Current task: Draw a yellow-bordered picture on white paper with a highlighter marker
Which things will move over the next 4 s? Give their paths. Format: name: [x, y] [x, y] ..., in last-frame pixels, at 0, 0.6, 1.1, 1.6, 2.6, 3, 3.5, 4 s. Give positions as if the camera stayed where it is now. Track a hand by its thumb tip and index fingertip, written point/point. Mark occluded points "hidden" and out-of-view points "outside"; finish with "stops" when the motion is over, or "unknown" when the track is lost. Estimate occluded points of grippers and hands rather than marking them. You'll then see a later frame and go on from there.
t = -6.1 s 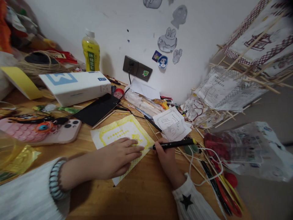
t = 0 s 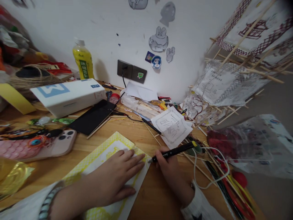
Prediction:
white paper with yellow border and drawing: [109, 171] [109, 171] [109, 171] [109, 171] [109, 171] [109, 171] [109, 171] [114, 175]
black highlighter marker with yellow end: [173, 152] [176, 153] [175, 152] [172, 150] [173, 150] [177, 150] [182, 153] [178, 157]
left hand: [134, 189]/[146, 166] [134, 188]/[145, 165] [133, 187]/[145, 164] [133, 188]/[145, 165] [133, 187]/[145, 164] [131, 186]/[145, 164] [126, 184]/[144, 166] [141, 187]/[146, 165]
right hand: [156, 151]/[156, 159] [156, 148]/[155, 156] [157, 148]/[156, 157] [157, 151]/[159, 159] [159, 150]/[161, 159] [160, 148]/[160, 157] [164, 147]/[161, 155] [158, 149]/[156, 157]

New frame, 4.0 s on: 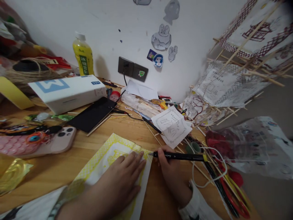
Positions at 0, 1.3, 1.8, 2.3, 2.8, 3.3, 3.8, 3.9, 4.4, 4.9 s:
black highlighter marker with yellow end: [178, 156] [183, 155] [175, 156] [178, 154] [174, 157] [179, 153] [174, 156] [173, 157] [180, 156] [173, 157]
right hand: [159, 148]/[156, 156] [165, 146]/[162, 154] [156, 150]/[153, 155] [161, 148]/[159, 154] [156, 151]/[153, 157] [163, 147]/[161, 155] [155, 153]/[152, 158] [155, 153]/[152, 157] [161, 149]/[159, 158] [155, 153]/[152, 160]

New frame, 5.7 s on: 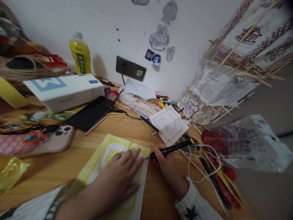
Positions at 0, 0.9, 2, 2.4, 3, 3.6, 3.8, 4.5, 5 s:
white paper with yellow border and drawing: [113, 174] [113, 174] [113, 174] [113, 164] stops
left hand: [141, 184]/[143, 159] [139, 184]/[143, 161] [139, 184]/[142, 161] [137, 173]/[140, 155] [136, 173]/[141, 156] [137, 173]/[142, 156] [137, 172]/[140, 154] stops

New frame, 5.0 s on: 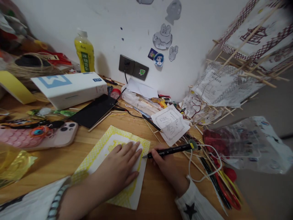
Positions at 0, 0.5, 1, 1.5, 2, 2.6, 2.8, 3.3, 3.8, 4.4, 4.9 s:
black highlighter marker with yellow end: [169, 151] [170, 151] [176, 152] [171, 156] [177, 154] [174, 153] [177, 155] [172, 154] [171, 156] [177, 152] [170, 153]
left hand: [139, 171]/[142, 151] [139, 171]/[142, 151] [139, 170]/[142, 151] [139, 169]/[141, 150] [138, 168]/[141, 150] [138, 169]/[140, 150] [138, 168]/[140, 149] [138, 169]/[140, 150] [139, 169]/[141, 150] [138, 169]/[141, 151] [120, 135]/[123, 127]
right hand: [151, 150]/[150, 155] [152, 150]/[152, 156] [157, 146]/[156, 154] [150, 150]/[149, 154] [156, 147]/[154, 152] [156, 147]/[153, 152] [157, 148]/[154, 154] [154, 150]/[150, 154] [152, 152]/[149, 160] [159, 147]/[158, 155] [162, 139]/[159, 133]

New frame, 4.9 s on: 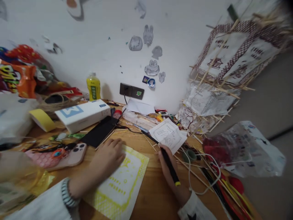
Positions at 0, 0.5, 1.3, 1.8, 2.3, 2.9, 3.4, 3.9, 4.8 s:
white paper with yellow border and drawing: [119, 177] [125, 170] [135, 158] [136, 172] [133, 134] [148, 149] [148, 147] [152, 162] [148, 152]
black highlighter marker with yellow end: [169, 164] [162, 164] [164, 160] [167, 161] [166, 161] [180, 158] [178, 158] [186, 160] [173, 167]
left hand: [123, 151]/[126, 143] [122, 142]/[126, 135] [123, 155]/[129, 149] [125, 150]/[137, 154] [117, 131]/[130, 125] [134, 145]/[137, 134] [135, 141]/[137, 142] unknown
right hand: [161, 151]/[158, 146] [155, 153]/[156, 146] [161, 152]/[162, 143] [163, 150]/[165, 143] [157, 148]/[156, 146] [163, 151]/[163, 137] [168, 146]/[169, 143] [170, 145]/[168, 143] [168, 149]/[170, 142]

